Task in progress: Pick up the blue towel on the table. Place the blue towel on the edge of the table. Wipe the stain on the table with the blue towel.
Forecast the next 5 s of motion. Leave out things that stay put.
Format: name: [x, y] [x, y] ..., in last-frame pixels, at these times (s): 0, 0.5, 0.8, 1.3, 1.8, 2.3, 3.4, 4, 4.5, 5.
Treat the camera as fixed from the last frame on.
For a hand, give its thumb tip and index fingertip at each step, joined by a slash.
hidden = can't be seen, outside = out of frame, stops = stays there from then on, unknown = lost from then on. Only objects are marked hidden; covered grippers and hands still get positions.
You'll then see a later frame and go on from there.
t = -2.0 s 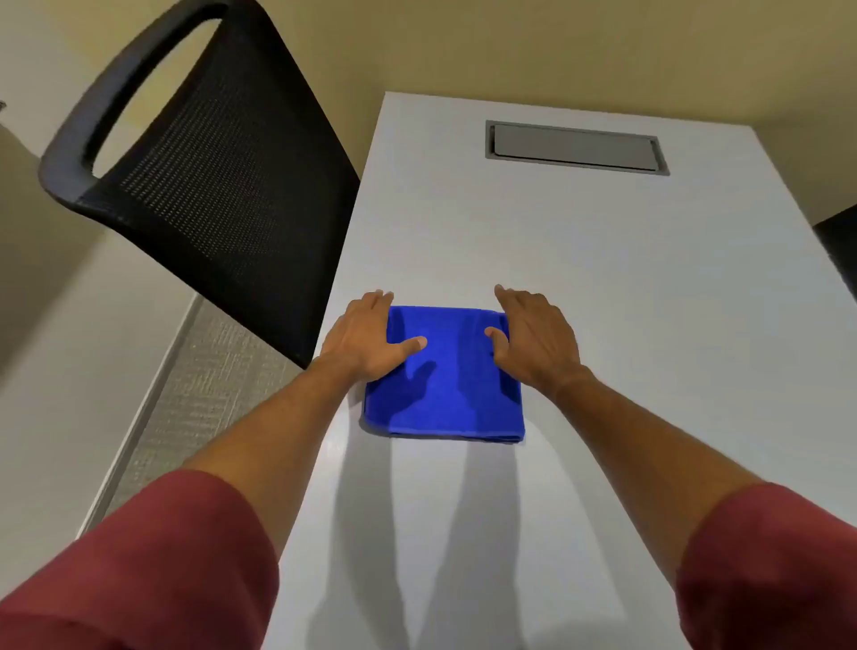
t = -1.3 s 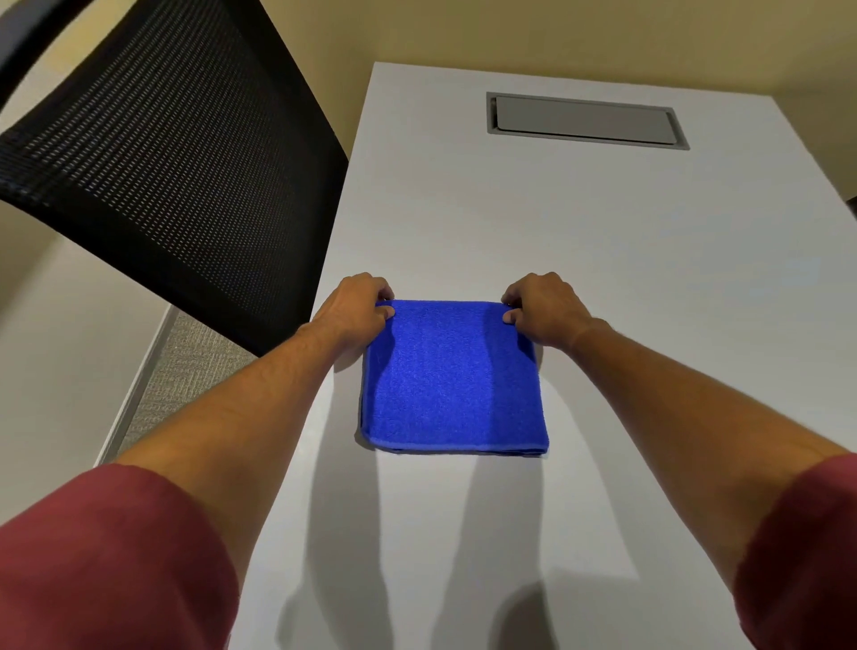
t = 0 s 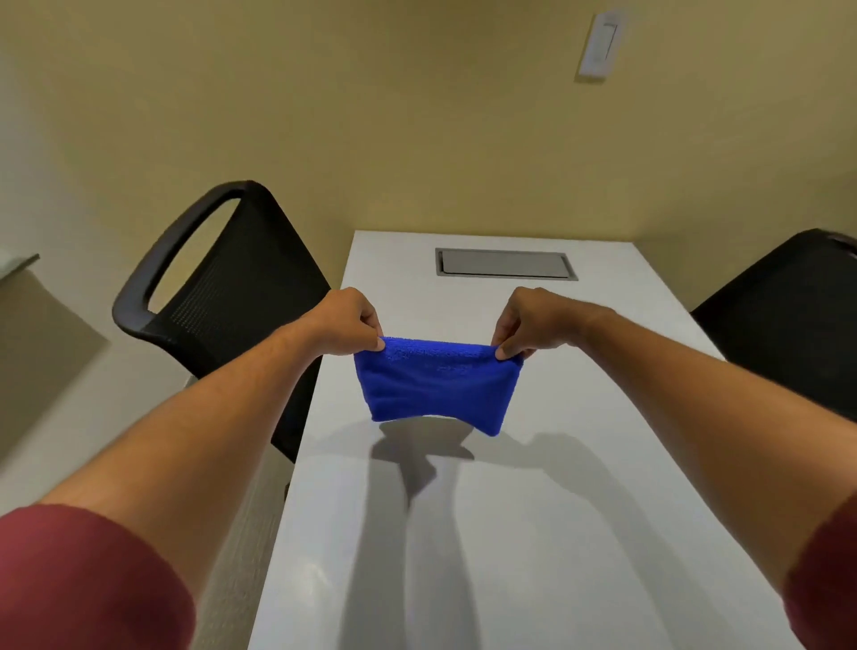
blue folded towel: [439, 382] [576, 402] [805, 495] outside outside outside outside outside [807, 613] outside
left hand: [380, 342]/[381, 343] [483, 293]/[480, 295] [656, 372]/[628, 358] outside outside outside outside/[729, 614] outside/[677, 609] outside/[675, 605] outside/[694, 601]
right hand: [504, 353]/[497, 352] [688, 322]/[676, 319] outside outside outside outside outside outside/[774, 625] [755, 612]/[751, 546] outside/[830, 595]

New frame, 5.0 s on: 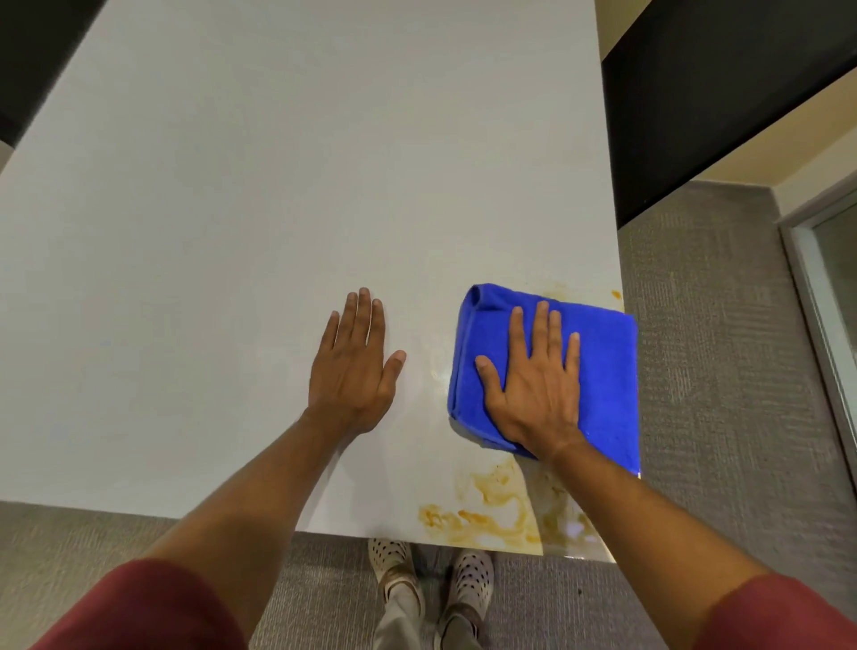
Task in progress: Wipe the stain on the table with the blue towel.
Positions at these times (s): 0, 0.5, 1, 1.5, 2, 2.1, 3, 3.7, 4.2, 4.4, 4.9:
blue folded towel: [545, 378] [532, 341] [578, 335] [597, 374] [591, 370] [593, 377] [597, 382] [588, 423] [539, 424] [564, 445] [526, 465]
left hand: [395, 349]/[370, 301] [399, 351]/[376, 302] [402, 346]/[382, 298] [409, 338]/[391, 288] [410, 340]/[393, 288] [410, 339]/[393, 289] [411, 340]/[392, 290] [392, 356]/[376, 309] [383, 382]/[361, 333] [375, 395]/[352, 346] [374, 425]/[349, 374]
right hand: [484, 358]/[521, 313] [462, 346]/[486, 296] [527, 306]/[560, 273] [565, 345]/[595, 312] [549, 357]/[556, 317] [566, 360]/[580, 322] [586, 367]/[604, 330] [543, 407]/[554, 360] [472, 429]/[478, 376] [500, 443]/[507, 389] [451, 476]/[467, 410]

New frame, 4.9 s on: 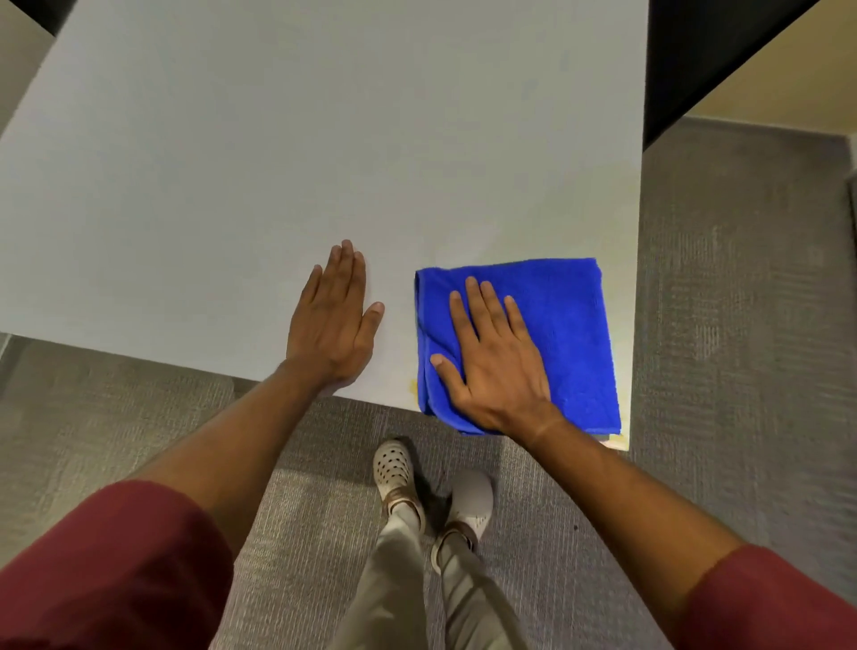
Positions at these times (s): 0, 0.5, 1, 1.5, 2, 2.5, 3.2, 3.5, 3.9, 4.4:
blue folded towel: [517, 348] [481, 358] [526, 371] [595, 398] [592, 353] [598, 265] [601, 252] [602, 234] [604, 212] [598, 216]
left hand: [374, 302]/[353, 255] [370, 307]/[353, 259] [370, 307]/[351, 258] [385, 300]/[367, 246] [425, 264]/[416, 213] [425, 263]/[418, 211] [484, 202]/[480, 158] stops
right hand: [443, 352]/[465, 296] [409, 347]/[434, 298] [455, 344]/[496, 304] [558, 372]/[611, 341] [536, 338]/[566, 292] [560, 246]/[584, 211] [610, 196]/[655, 172] [616, 175]/[656, 155] [614, 174]/[653, 155] [615, 178]/[655, 166]

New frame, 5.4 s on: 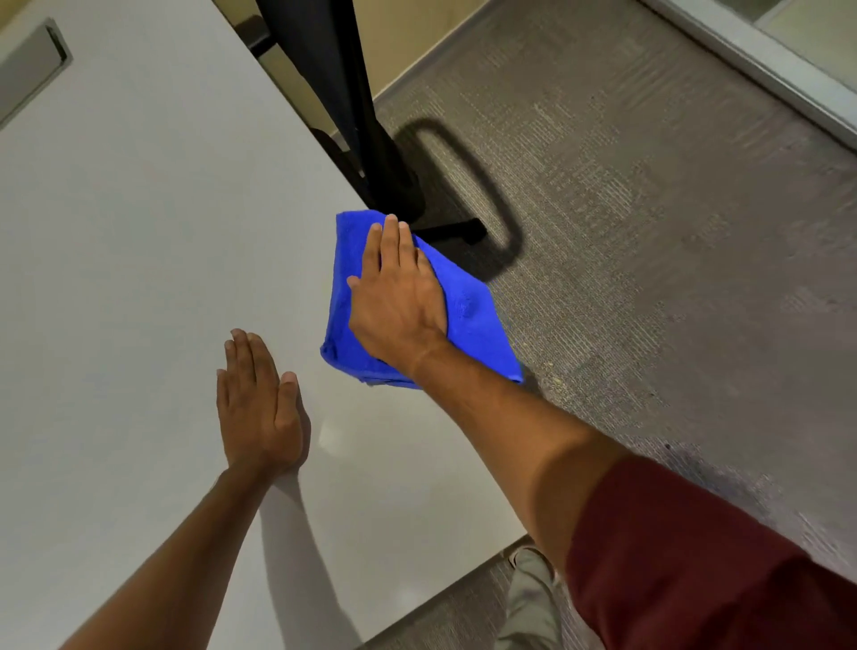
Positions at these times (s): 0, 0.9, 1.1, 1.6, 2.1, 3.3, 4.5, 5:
blue folded towel: [407, 303] [408, 306] [445, 358] [466, 388] [483, 408] [479, 529] [430, 554] [517, 508]
left hand: [281, 377]/[251, 339] [282, 378]/[250, 338] [283, 378]/[249, 338] [283, 377]/[250, 339] [289, 431]/[255, 390] [293, 598]/[250, 546] [299, 613]/[253, 566] [298, 617]/[251, 569]
right hand: [358, 273]/[387, 226] [383, 282]/[399, 234] [421, 330]/[434, 281] [434, 359]/[455, 311] [455, 379]/[473, 325] [397, 604]/[405, 495] [389, 622]/[362, 550] [502, 546]/[455, 493]

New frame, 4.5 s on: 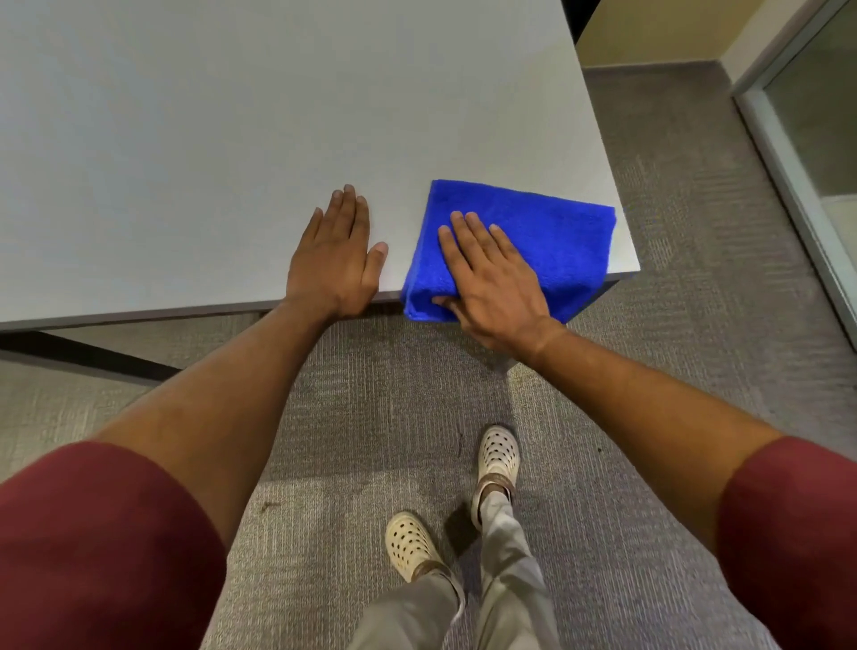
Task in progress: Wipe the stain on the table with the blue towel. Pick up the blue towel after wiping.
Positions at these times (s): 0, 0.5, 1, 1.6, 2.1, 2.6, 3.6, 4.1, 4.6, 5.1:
blue folded towel: [510, 252] [596, 249] [571, 250] [591, 249] [540, 251] [578, 240] [494, 165] [490, 174] [490, 177] [489, 108]
left hand: [378, 246]/[357, 200] [379, 245]/[356, 199] [378, 245]/[357, 199] [378, 245]/[356, 200] [378, 245]/[356, 201] [391, 209]/[368, 172] [398, 186]/[371, 151] [416, 118]/[393, 95] [415, 111]/[413, 116] [388, 48]/[387, 46]
right hand: [440, 294]/[454, 231] [561, 280]/[550, 226] [503, 286]/[506, 231] [539, 282]/[531, 231] [486, 293]/[496, 230] [563, 228]/[602, 190] [455, 154]/[470, 115] [530, 100]/[526, 96] [544, 100]/[537, 105] [557, 8]/[551, 8]

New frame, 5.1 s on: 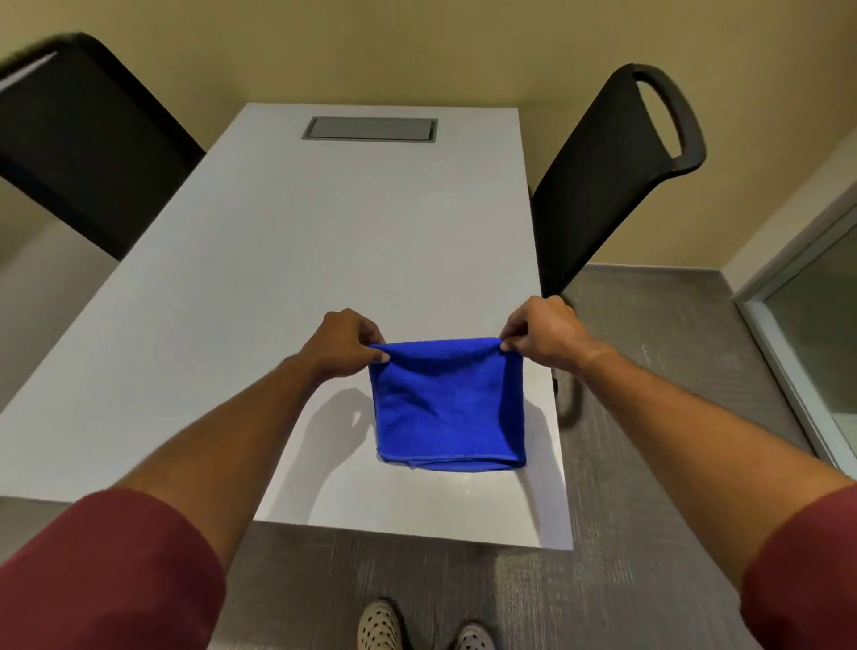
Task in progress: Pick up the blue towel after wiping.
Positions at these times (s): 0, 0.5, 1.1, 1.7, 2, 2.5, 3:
blue folded towel: [449, 403] [364, 308] [118, 273] outside [27, 251] [86, 248] [162, 264]
left hand: [380, 356]/[379, 355] [271, 278]/[270, 274] outside outside outside [26, 221]/[24, 222] [127, 227]/[128, 225]
right hand: [505, 342]/[503, 337] [435, 247]/[436, 240] [203, 184]/[200, 180] [32, 174]/[38, 171] [84, 183]/[88, 182] [143, 209]/[140, 208] [209, 224]/[211, 226]

